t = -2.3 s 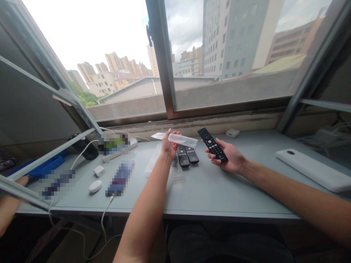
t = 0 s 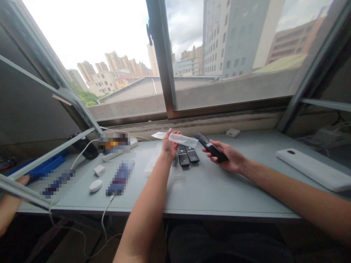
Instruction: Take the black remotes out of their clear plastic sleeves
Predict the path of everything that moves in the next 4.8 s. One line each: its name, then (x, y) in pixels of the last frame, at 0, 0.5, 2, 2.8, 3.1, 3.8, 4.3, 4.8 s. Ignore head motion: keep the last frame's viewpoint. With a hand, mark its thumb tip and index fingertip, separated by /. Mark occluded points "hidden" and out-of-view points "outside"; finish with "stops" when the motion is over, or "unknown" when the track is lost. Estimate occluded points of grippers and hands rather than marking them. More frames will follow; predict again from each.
black remote control: (211, 148) (211, 146) (210, 140) (206, 140) (206, 143) (207, 141) (203, 148) (205, 153)
left hand: (171, 129)/(176, 130) (171, 129)/(175, 130) (171, 129)/(176, 130) (170, 129)/(175, 130) (166, 131)/(172, 130) (163, 131)/(169, 130) (160, 131)/(165, 129) (164, 130)/(168, 129)
right hand: (210, 142)/(208, 144) (211, 141)/(205, 143) (208, 143)/(209, 139) (207, 145)/(205, 140) (207, 145)/(204, 143) (207, 146)/(205, 148) (204, 148)/(202, 152) (204, 150)/(206, 158)

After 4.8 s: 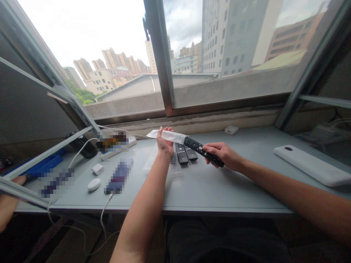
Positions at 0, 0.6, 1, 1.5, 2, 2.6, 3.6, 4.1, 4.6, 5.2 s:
black remote control: (203, 150) (205, 147) (205, 145) (191, 134) (193, 134) (190, 134) (186, 131) (182, 130) (177, 129) (193, 137)
clear plastic sleeve: (169, 136) (180, 130) (180, 129) (176, 127) (182, 130) (185, 131) (186, 131) (185, 131) (181, 130) (196, 140)
left hand: (162, 128)/(167, 127) (192, 133)/(190, 125) (193, 134)/(192, 127) (191, 131)/(189, 127) (188, 130)/(187, 124) (193, 133)/(192, 129) (191, 130)/(189, 129) (190, 130)/(187, 130) (185, 126)/(184, 127) (195, 133)/(199, 134)
right hand: (203, 147)/(204, 156) (206, 143)/(206, 151) (206, 141)/(205, 148) (209, 140)/(207, 143) (210, 140)/(208, 141) (207, 142)/(204, 144) (208, 141)/(204, 141) (208, 142)/(206, 144) (208, 141)/(203, 140) (205, 142)/(200, 152)

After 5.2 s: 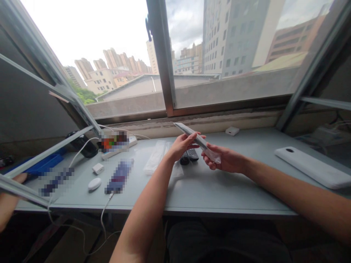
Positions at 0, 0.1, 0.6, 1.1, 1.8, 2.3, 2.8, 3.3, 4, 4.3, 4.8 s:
black remote control: (195, 137) (193, 137) (185, 133) (185, 132) (185, 128) (191, 135) (191, 137) (193, 134) (187, 134) (186, 134) (199, 141)
clear plastic sleeve: (197, 140) (195, 140) (189, 136) (186, 131) (190, 128) (196, 135) (195, 138) (196, 135) (191, 137) (191, 137) (202, 144)
left hand: (197, 133)/(200, 134) (196, 132)/(200, 135) (194, 132)/(194, 130) (187, 131)/(187, 127) (187, 127)/(184, 128) (192, 132)/(191, 126) (186, 126)/(189, 129) (191, 134)/(188, 135) (183, 130)/(183, 133) (182, 129)/(182, 132) (199, 135)/(194, 136)
right hand: (206, 143)/(202, 153) (205, 147)/(203, 155) (202, 146)/(203, 153) (205, 143)/(205, 150) (208, 142)/(206, 147) (210, 145)/(206, 144) (217, 132)/(207, 140) (206, 142)/(205, 143) (205, 144)/(205, 151) (208, 138)/(204, 149) (203, 146)/(201, 149)

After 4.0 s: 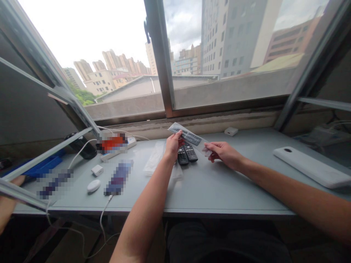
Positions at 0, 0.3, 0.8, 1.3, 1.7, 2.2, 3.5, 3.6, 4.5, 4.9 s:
black remote control: (186, 135) (185, 135) (198, 141) (203, 141) (204, 143) (206, 132) (203, 150) (202, 151) stops
clear plastic sleeve: (190, 138) (190, 138) (201, 145) (203, 141) (204, 143) (206, 133) (204, 153) (203, 153) (202, 155) (203, 157)
left hand: (182, 131)/(182, 134) (181, 130)/(181, 133) (198, 136)/(193, 136) (177, 128)/(186, 132) (178, 127)/(186, 133) (178, 128)/(186, 133) (191, 145)/(191, 145) (191, 146)/(190, 144) (190, 144)/(188, 144) (179, 139)/(174, 140)
right hand: (204, 144)/(204, 152) (207, 139)/(204, 150) (202, 147)/(200, 150) (203, 151)/(200, 143) (204, 150)/(203, 144) (204, 148)/(201, 145) (200, 154)/(200, 154) (199, 155)/(199, 154) (201, 156)/(199, 150) (198, 163)/(195, 157)

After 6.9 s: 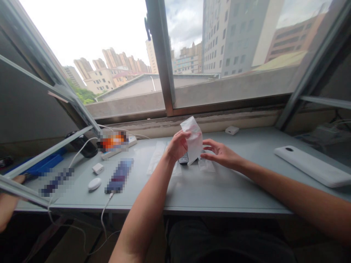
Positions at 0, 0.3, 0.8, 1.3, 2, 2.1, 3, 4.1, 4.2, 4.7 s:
left hand: (191, 133)/(194, 129) (189, 132)/(195, 128) (190, 129)/(195, 129) (187, 131)/(189, 131) (188, 132)/(189, 130) (188, 132)/(189, 130) (190, 133)/(189, 131) (195, 134)/(192, 132) (194, 133)/(191, 131) (202, 138)/(200, 134)
right hand: (200, 156)/(196, 146) (202, 156)/(200, 158) (204, 146)/(202, 144) (206, 144)/(201, 141) (206, 145)/(201, 141) (206, 146)/(201, 140) (206, 145)/(200, 138) (204, 149)/(197, 144) (203, 149)/(197, 142) (201, 153)/(195, 144)

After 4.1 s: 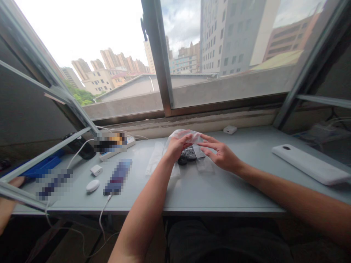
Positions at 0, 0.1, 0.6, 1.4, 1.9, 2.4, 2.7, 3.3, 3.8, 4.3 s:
clear plastic sleeve: (184, 134) (184, 134) (187, 134) (192, 136) (194, 136) (188, 135) (184, 136) (183, 138) (180, 138) (178, 137)
left hand: (193, 134)/(190, 132) (192, 133)/(189, 131) (199, 138)/(198, 134) (203, 140)/(204, 133) (196, 131)/(200, 131) (180, 128)/(184, 125) (168, 129)/(174, 126) (164, 129)/(170, 126) (161, 130)/(167, 125) (163, 125)/(170, 124)
right hand: (202, 149)/(195, 144) (201, 149)/(195, 142) (199, 153)/(193, 144) (197, 160)/(191, 141) (199, 157)/(193, 137) (199, 158)/(192, 139) (198, 161)/(191, 141) (198, 162)/(190, 143) (198, 162)/(190, 144) (201, 153)/(192, 141)

